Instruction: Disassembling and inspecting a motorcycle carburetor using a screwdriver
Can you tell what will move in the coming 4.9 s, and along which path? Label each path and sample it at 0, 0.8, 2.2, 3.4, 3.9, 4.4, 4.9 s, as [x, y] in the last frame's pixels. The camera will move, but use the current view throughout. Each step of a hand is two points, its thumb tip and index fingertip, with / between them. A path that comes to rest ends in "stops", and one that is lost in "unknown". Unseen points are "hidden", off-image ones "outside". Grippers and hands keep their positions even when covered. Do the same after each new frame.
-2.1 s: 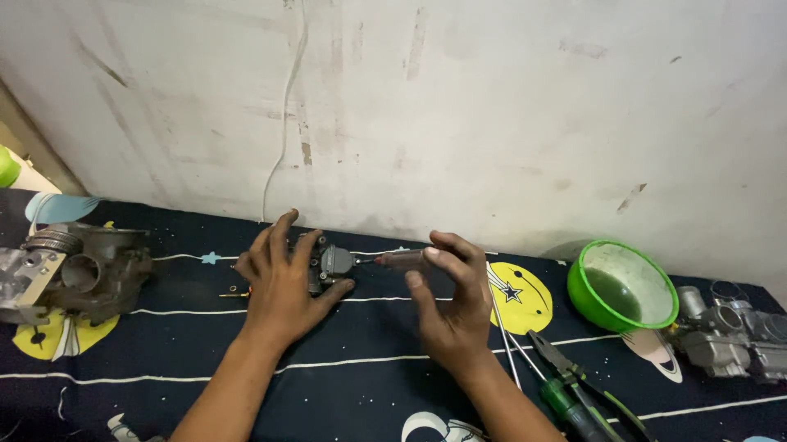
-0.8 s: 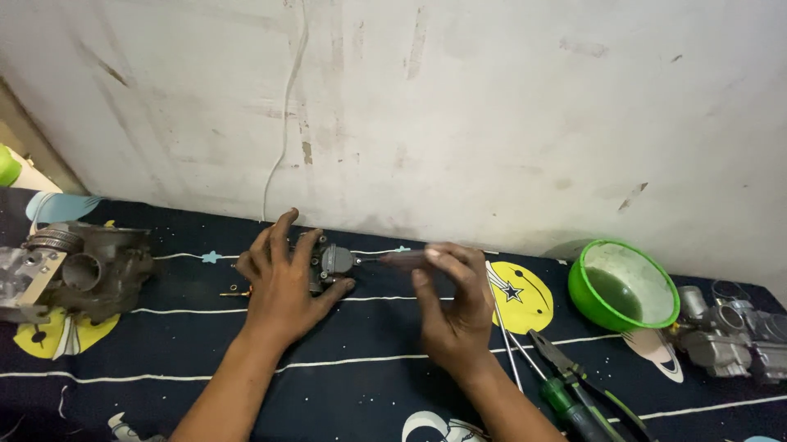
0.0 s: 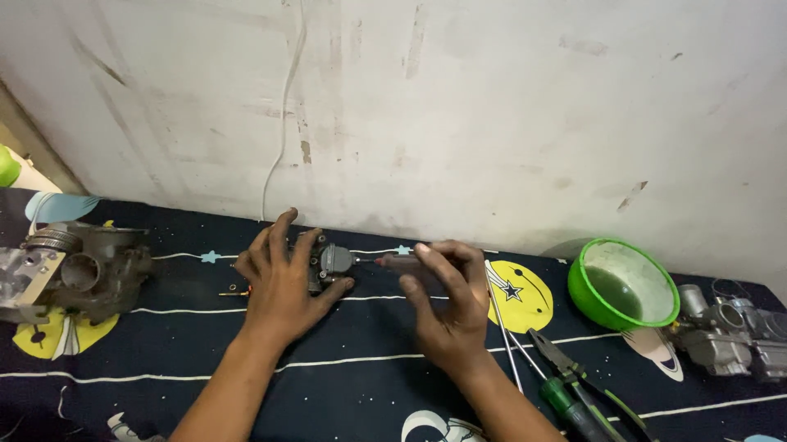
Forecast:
red-collared screwdriver: [401, 262] [403, 257] [427, 262] [516, 286] [538, 294] [543, 288] [541, 288]
left hand: [351, 286]/[318, 233] [350, 286]/[319, 233] [344, 286]/[318, 235] [351, 288]/[318, 232] [484, 317]/[483, 274] [525, 314]/[525, 293] [526, 319]/[522, 295]
right hand: [409, 277]/[421, 249] [415, 277]/[424, 243] [428, 271]/[454, 265] [513, 297]/[524, 295] [543, 306]/[548, 305] [548, 315]/[555, 297] [548, 310]/[552, 298]

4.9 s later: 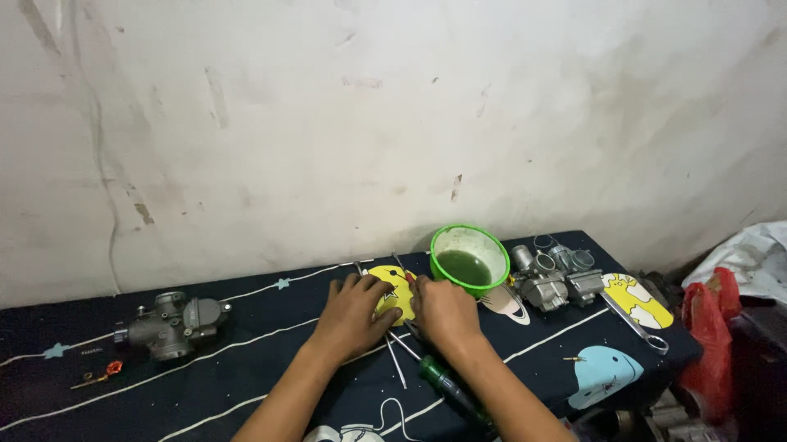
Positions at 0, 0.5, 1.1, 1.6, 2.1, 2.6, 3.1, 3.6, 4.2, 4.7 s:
small dark grey carburetor: [176, 327] [176, 327] [204, 320] [198, 320] [195, 318] stops
left hand: [396, 312]/[392, 293] [330, 321]/[327, 294] [218, 327]/[204, 302] [228, 343]/[205, 292] stops
right hand: [416, 299]/[421, 287] [338, 307]/[343, 295] [228, 320]/[235, 308] [221, 312]/[228, 302] [226, 309]/[228, 300] [229, 308]/[228, 297] [226, 309]/[224, 294] [227, 311]/[230, 302] [231, 310]/[226, 303] [224, 314]/[231, 300]

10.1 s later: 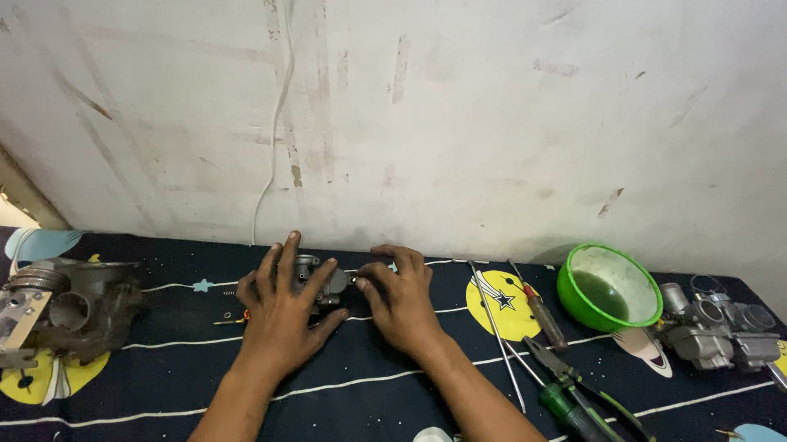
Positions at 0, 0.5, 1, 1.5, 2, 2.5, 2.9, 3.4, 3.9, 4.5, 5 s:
small silver screw: [354, 279] [357, 279] [359, 278] [359, 278] [380, 276] hidden hidden hidden hidden [446, 279] [446, 279]
left hand: [345, 316]/[334, 262] [345, 315]/[335, 262] [347, 315]/[336, 263] [349, 309]/[340, 280] [348, 307]/[338, 278] [348, 306]/[338, 280] [348, 306]/[337, 279] [348, 309]/[336, 280] [345, 305]/[334, 277] [345, 311]/[319, 250] [343, 311]/[314, 248]
right hand: [359, 283]/[359, 274] [365, 279]/[363, 274] [367, 279]/[365, 274] [368, 281]/[366, 276] [387, 275]/[385, 272] [441, 271]/[443, 270] [453, 268]/[461, 267] [442, 269]/[455, 264] [438, 267]/[452, 262] [353, 298]/[357, 275] [352, 290]/[354, 278]

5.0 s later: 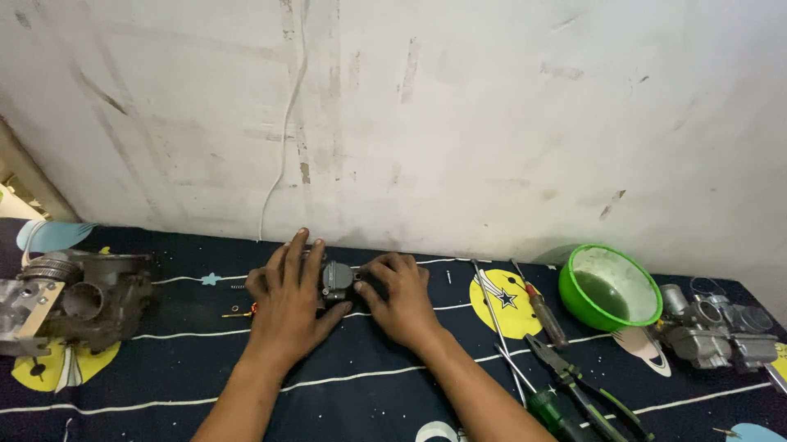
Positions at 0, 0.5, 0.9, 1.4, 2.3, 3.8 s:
left hand: [348, 306]/[321, 244] [345, 305]/[316, 265] [341, 309]/[317, 276] [345, 315]/[329, 267] [343, 317]/[305, 253] [342, 311]/[317, 253]
right hand: [357, 286]/[359, 274] [356, 289]/[357, 276] [354, 293]/[357, 280] [356, 299]/[359, 285] [361, 288]/[363, 282] [379, 292]/[386, 275]

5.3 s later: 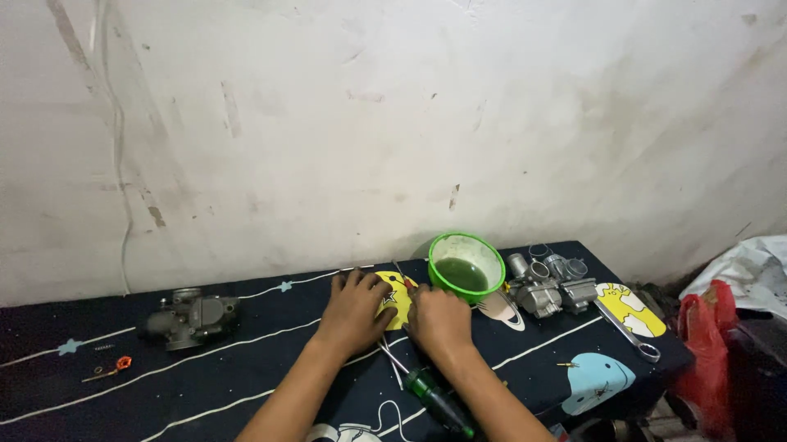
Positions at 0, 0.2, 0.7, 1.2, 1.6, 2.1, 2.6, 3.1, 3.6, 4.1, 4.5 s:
small dark grey carburetor: [192, 318] [192, 318] [192, 318] [206, 316] [208, 318] [202, 317] [181, 304] [175, 299] [180, 299] stops
red-collared screwdriver: [409, 286] [404, 284] [300, 301] [230, 306] [230, 310] [223, 305] [212, 315] [215, 319] stops
left hand: [392, 313]/[388, 297] [378, 316]/[376, 293] [268, 317]/[255, 275] [208, 361]/[172, 288] [211, 353]/[180, 283] [209, 350]/[165, 284] [200, 336]/[132, 287] [196, 326]/[123, 290] [198, 328]/[134, 286] [178, 331]/[139, 277] [180, 335]/[145, 280]
right hand: [414, 308]/[424, 302] [409, 302]/[420, 300] [315, 314]/[330, 312] [253, 320]/[255, 305] [254, 326]/[257, 308] [255, 323]/[254, 303] [247, 329]/[248, 309] stops

